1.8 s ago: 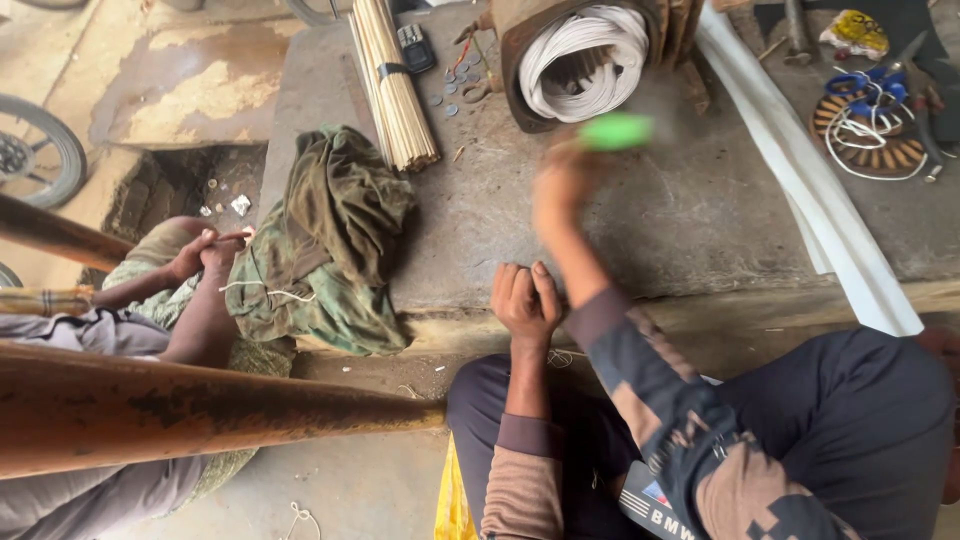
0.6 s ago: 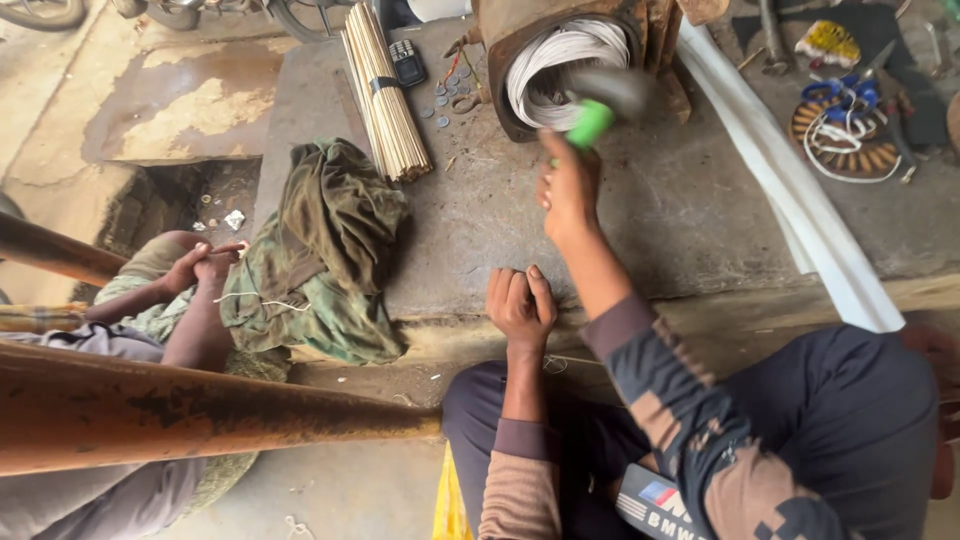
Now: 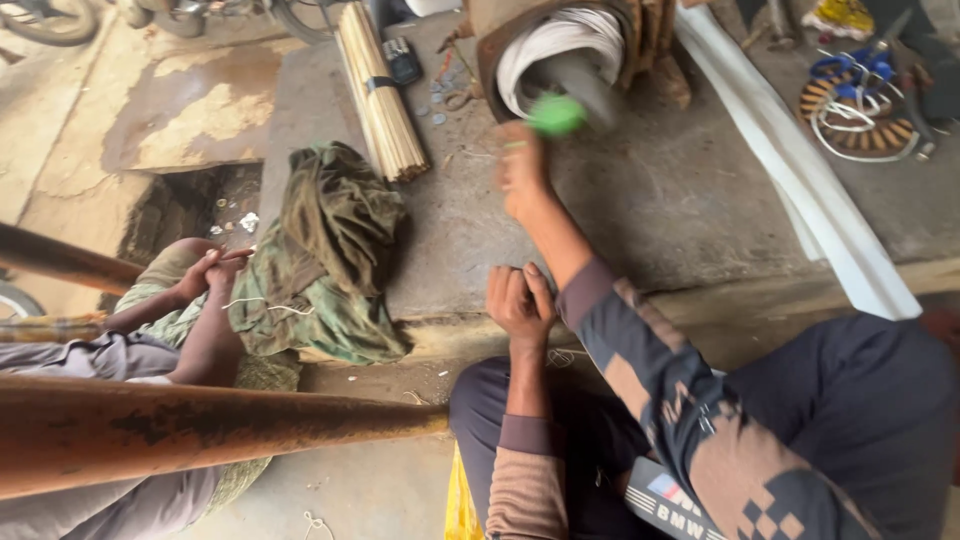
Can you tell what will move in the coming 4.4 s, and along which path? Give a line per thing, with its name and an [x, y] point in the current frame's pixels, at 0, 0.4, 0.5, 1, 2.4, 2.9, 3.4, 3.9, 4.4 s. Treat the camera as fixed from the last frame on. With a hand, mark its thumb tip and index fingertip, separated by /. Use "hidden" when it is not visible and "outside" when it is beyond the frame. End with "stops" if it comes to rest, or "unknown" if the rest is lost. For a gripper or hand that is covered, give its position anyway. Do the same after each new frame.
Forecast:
rubber mallet with green handle: [562, 108] [568, 97] [563, 102] [586, 140] [645, 243] [636, 246] [637, 248] [644, 246] [648, 246]
left hand: [526, 262]/[529, 287] [527, 262]/[530, 289] [529, 262]/[530, 289] [534, 259]/[533, 288] [517, 260]/[519, 283] [506, 266]/[509, 289] [505, 269]/[509, 296] [515, 268]/[517, 294] [520, 267]/[522, 294]
right hand: [522, 121]/[525, 135] [538, 144]/[554, 152] [545, 147]/[566, 150] [602, 144]/[609, 127] [672, 230]/[678, 213] [675, 242]/[675, 223] [675, 246]/[677, 223] [674, 238]/[681, 224] [678, 235]/[688, 223]

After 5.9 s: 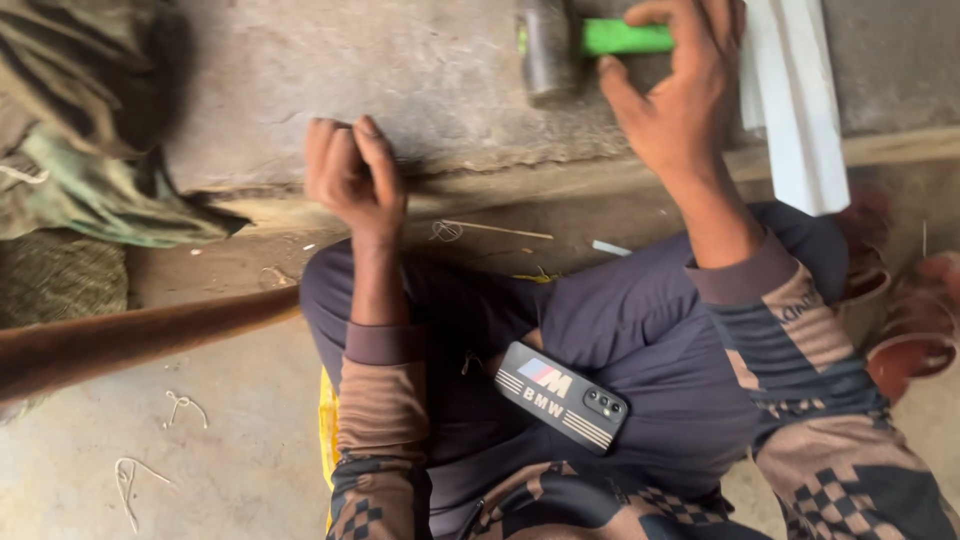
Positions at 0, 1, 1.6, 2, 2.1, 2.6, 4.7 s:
rubber mallet with green handle: [594, 37] [569, 47] [567, 48] [570, 45] [571, 45] [570, 44] [589, 37]
left hand: [359, 123]/[363, 164] [328, 128]/[339, 180] [317, 128]/[331, 180] [322, 128]/[339, 179] [324, 127]/[340, 178] [332, 125]/[345, 178] [764, 476]/[849, 442]
right hand: [620, 74]/[642, 34] [583, 75]/[615, 41] [583, 75]/[612, 41] [590, 72]/[617, 35] [592, 72]/[618, 36] [587, 74]/[614, 38] [606, 61]/[631, 32]

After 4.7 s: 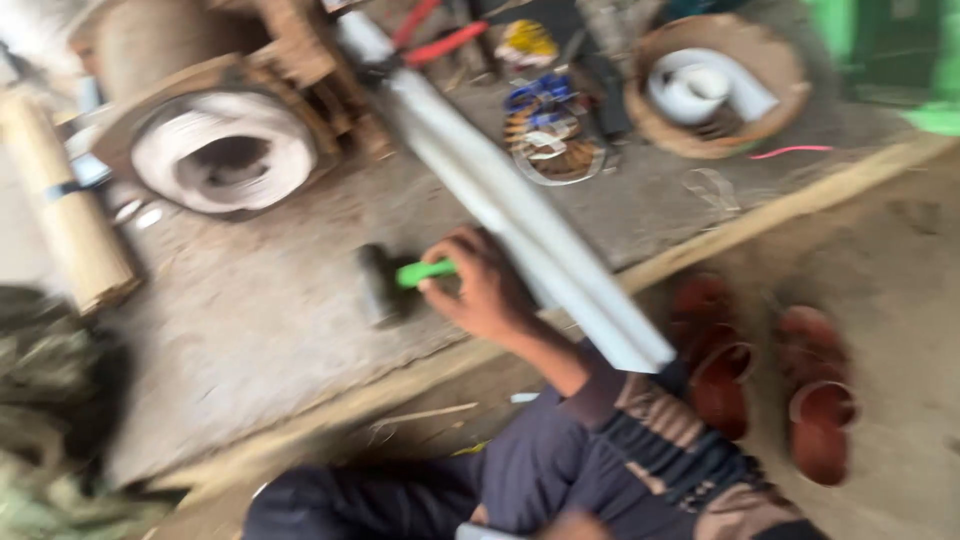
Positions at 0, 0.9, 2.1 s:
rubber mallet with green handle: [406, 276] [425, 263] [411, 265]
left hand: outside [306, 433]/[273, 430] outside/[526, 514]
right hand: [426, 284]/[433, 264] [446, 270]/[451, 249] [430, 271]/[437, 250]

